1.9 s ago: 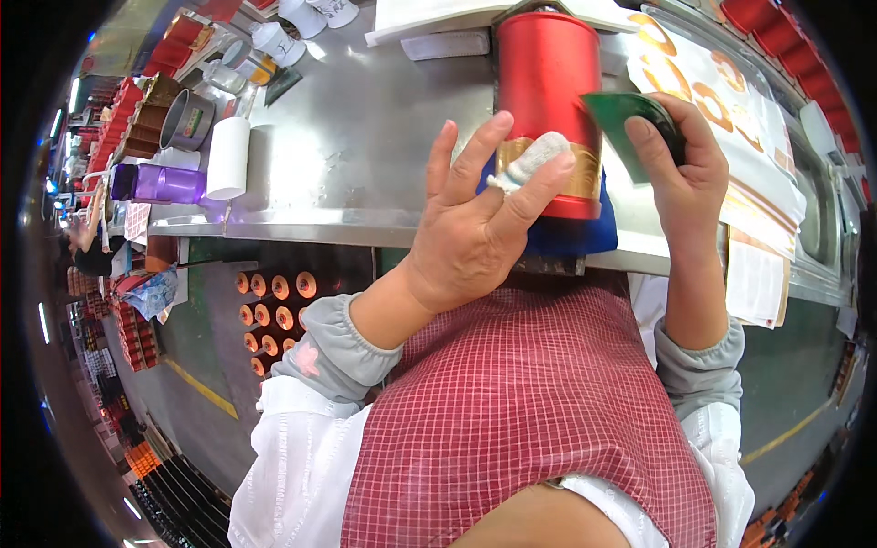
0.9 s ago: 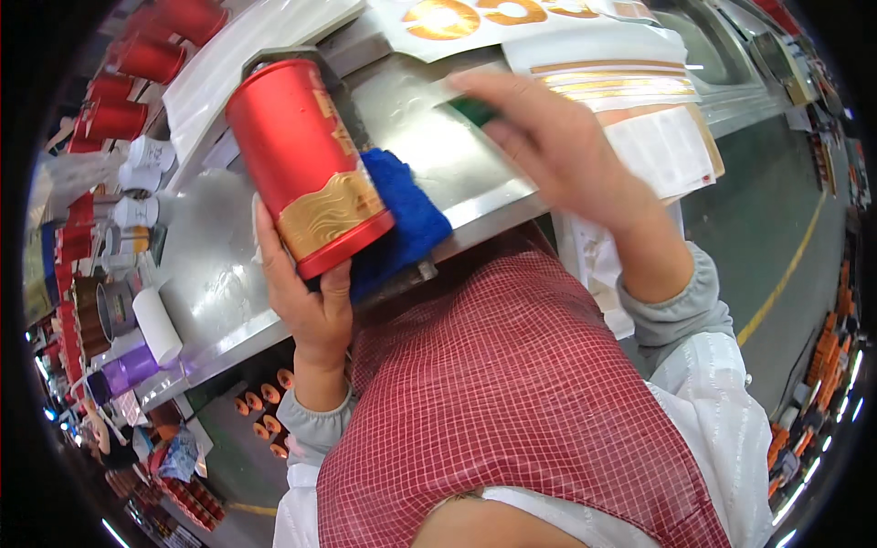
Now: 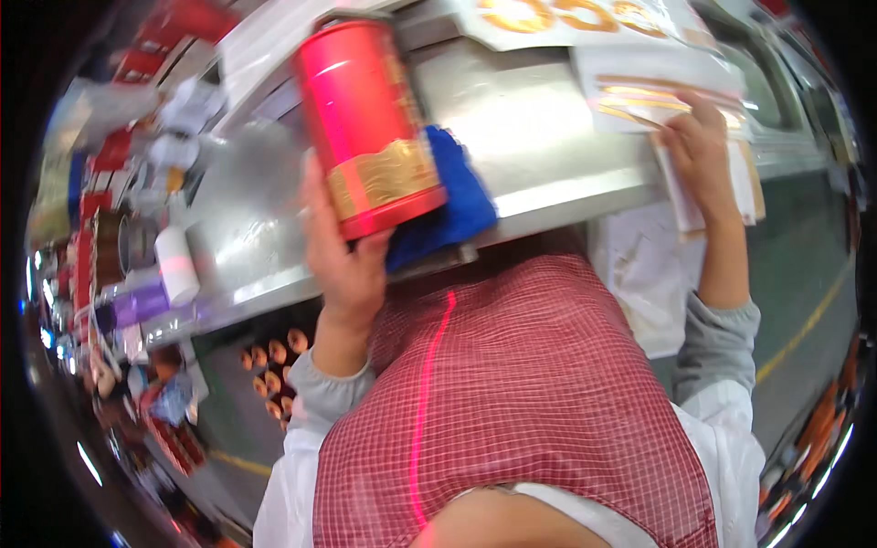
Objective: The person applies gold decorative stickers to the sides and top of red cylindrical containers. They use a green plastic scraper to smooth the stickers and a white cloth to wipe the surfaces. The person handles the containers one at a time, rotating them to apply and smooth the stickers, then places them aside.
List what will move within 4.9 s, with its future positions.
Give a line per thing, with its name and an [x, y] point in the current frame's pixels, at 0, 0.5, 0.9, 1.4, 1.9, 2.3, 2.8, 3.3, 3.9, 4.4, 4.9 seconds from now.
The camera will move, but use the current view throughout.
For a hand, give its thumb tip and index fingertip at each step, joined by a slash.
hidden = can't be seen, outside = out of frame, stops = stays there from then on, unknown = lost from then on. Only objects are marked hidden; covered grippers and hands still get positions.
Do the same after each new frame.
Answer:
red cylindrical container: [367, 126] [362, 127] [326, 141] [326, 141] [341, 145] [340, 147] [340, 149] [340, 146] [344, 132] [347, 135] [347, 124]
green plastic scraper: [588, 128] [624, 148] [488, 112] [524, 173] [534, 170] [531, 165] [529, 163] hidden hidden hidden hidden
long gold sticker strip: [655, 115] [500, 164] [380, 231] [396, 213] [418, 207] [414, 206] [415, 205] [433, 201] [433, 198] [465, 186] [435, 199]
left hand: [387, 228]/[312, 160] [416, 223]/[323, 149] [382, 220]/[373, 192] [352, 205]/[347, 205] [388, 205]/[343, 174] [369, 206]/[331, 167] [369, 209]/[319, 171] [398, 249]/[407, 248] [392, 231]/[367, 221] [418, 240]/[440, 232] [383, 245]/[383, 246]
right hand: [669, 130]/[672, 126] [578, 161]/[582, 156] [463, 207]/[480, 185] [477, 186]/[489, 178] [489, 181]/[504, 175] [487, 178]/[499, 174] [484, 176]/[496, 173] [498, 180]/[511, 187] [523, 172]/[537, 176] [530, 169]/[544, 173] [540, 169]/[551, 175]

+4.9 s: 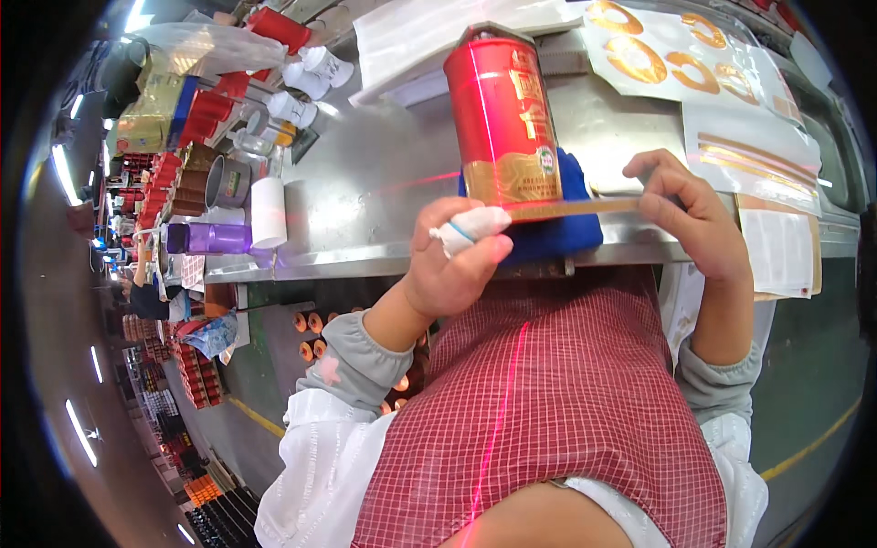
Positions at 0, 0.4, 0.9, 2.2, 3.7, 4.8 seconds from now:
left hand: [496, 241]/[500, 240] [505, 247]/[524, 246] [507, 241]/[527, 242] [495, 255]/[508, 247] stops
right hand: [644, 206]/[650, 214] [643, 204]/[648, 211] [639, 200]/[644, 211] [630, 196]/[642, 208] [598, 197]/[617, 208] [585, 203]/[597, 209]

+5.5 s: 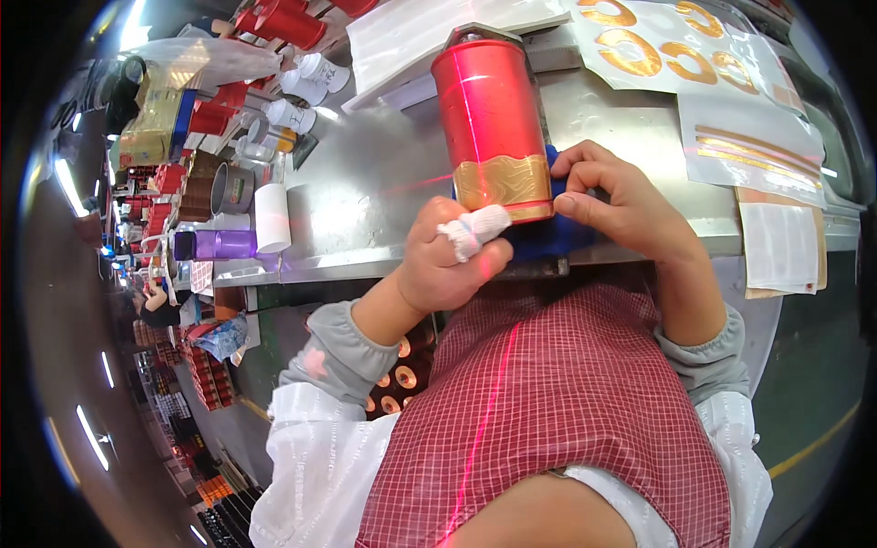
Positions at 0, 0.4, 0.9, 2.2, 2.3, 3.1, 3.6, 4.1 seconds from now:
green plastic scraper: hidden hidden [582, 174] [577, 232] [572, 232] [584, 234] [572, 240] [591, 235]
left hand: [490, 254]/[499, 252] [504, 246]/[525, 244] [511, 203]/[456, 146] [504, 209]/[469, 152] [511, 210]/[472, 152] [508, 246]/[522, 244] [500, 220]/[492, 195] [489, 222]/[484, 196]
right hand: [560, 207]/[579, 210] [565, 233]/[584, 216] [547, 226]/[571, 209] [571, 214]/[556, 195] [566, 216]/[551, 196] [581, 214]/[568, 195] [572, 219]/[556, 199] [587, 215]/[575, 199]

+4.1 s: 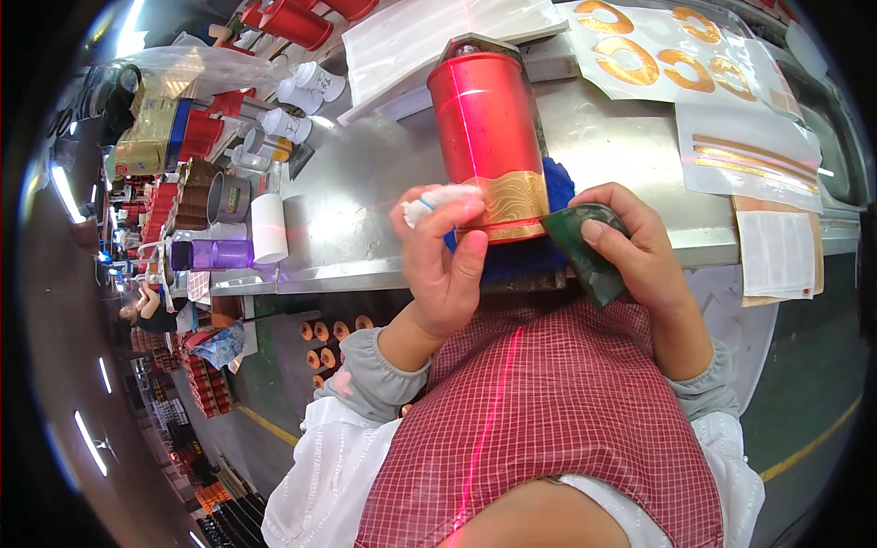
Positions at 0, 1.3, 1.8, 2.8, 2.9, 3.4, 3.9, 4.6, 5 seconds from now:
green plastic scraper: [588, 248] [553, 158] [587, 173] [587, 209] [604, 213] [613, 230] [595, 253] [590, 249] [576, 234]
long gold sticker strip: [511, 233] [507, 234] [524, 232] [517, 232] [519, 232] [532, 228] [517, 232] [517, 231] [510, 230]
left hand: [486, 237]/[481, 211] [490, 255]/[453, 211] [508, 255]/[501, 219] [492, 235]/[476, 196] [492, 256]/[482, 234] [506, 252]/[519, 247] [506, 242]/[507, 217] [500, 235]/[481, 198] [505, 237]/[479, 195]
right hand: [585, 228]/[572, 211] [554, 173]/[562, 157] [600, 211]/[575, 182] [592, 222]/[578, 180] [601, 216]/[590, 172] [622, 212]/[623, 168] [596, 238]/[591, 207] [585, 232]/[578, 208] [572, 219]/[555, 193]

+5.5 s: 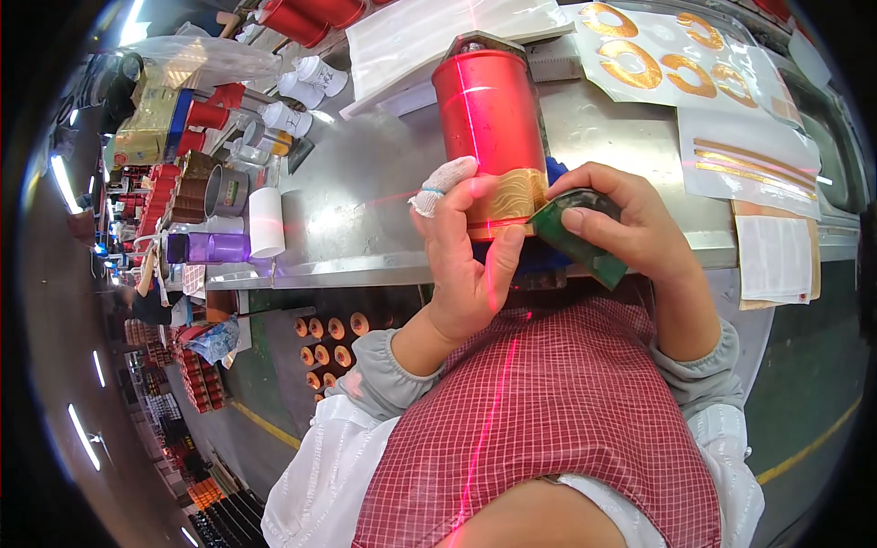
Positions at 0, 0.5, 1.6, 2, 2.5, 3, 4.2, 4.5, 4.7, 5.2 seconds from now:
red cylindrical container: [492, 141] [492, 143] [471, 143] [492, 142] [493, 142] [488, 142] [491, 137] [476, 156] [477, 165] [463, 178]
green plastic scraper: [578, 234] [575, 242] [581, 197] [591, 194] [565, 218] [567, 217] [563, 221] [677, 175] [723, 157] [782, 135]
long gold sticker strip: [493, 232] [493, 232] [518, 225] [527, 222] [515, 239] [503, 228] [502, 227] [488, 244] [487, 257] [480, 273]
left hand: [517, 228]/[485, 181] [522, 228]/[484, 177] [530, 238]/[499, 183] [526, 233]/[476, 157] [516, 234]/[472, 162] [512, 234]/[469, 166] [510, 229]/[449, 160] [463, 245]/[426, 185] [458, 252]/[424, 194] [449, 270]/[410, 209]
right hand: [570, 218]/[555, 196] [572, 226]/[560, 208] [589, 182]/[590, 150] [580, 186]/[589, 157] [557, 208]/[566, 179] [558, 205]/[565, 177] [562, 212]/[568, 178] [756, 161]/[738, 113] [805, 137]/[788, 112] [787, 138]/[784, 124]

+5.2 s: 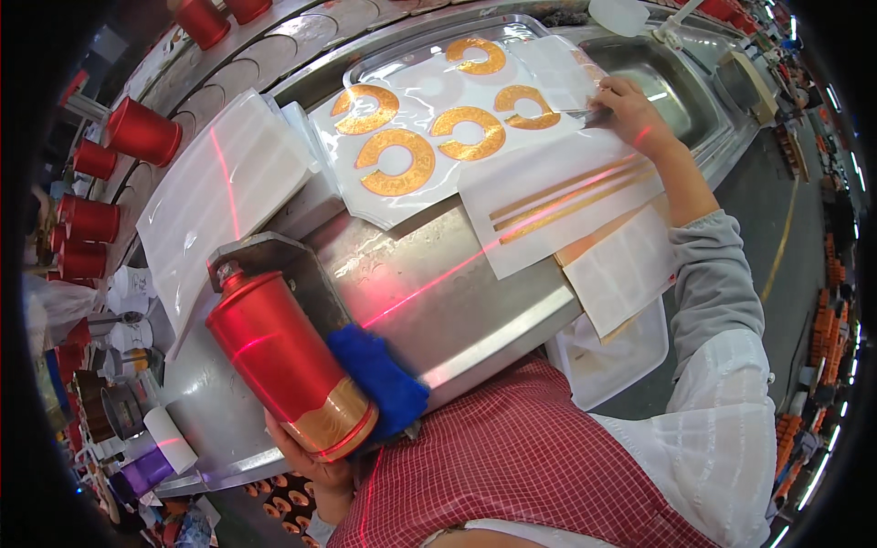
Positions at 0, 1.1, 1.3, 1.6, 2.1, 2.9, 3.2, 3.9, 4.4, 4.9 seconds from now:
red cylindrical container: [289, 363] hidden hidden hidden hidden [317, 352] [315, 353] [290, 367] stops
long gold sticker strip: [348, 438] hidden hidden hidden hidden [369, 435] [368, 432] [342, 438] stops
small square gold sticker: hidden hidden hidden hidden [598, 98] [447, 60] [349, 109] [276, 346] [276, 337] [279, 339]
right hand: [604, 116]/[597, 104] [612, 104]/[606, 97] [612, 114]/[601, 106] [613, 104]/[609, 100] [615, 111]/[604, 104] [445, 61]/[443, 58] [378, 96]/[374, 92] [317, 349]/[286, 347] [280, 327]/[302, 291] [288, 340]/[307, 296]

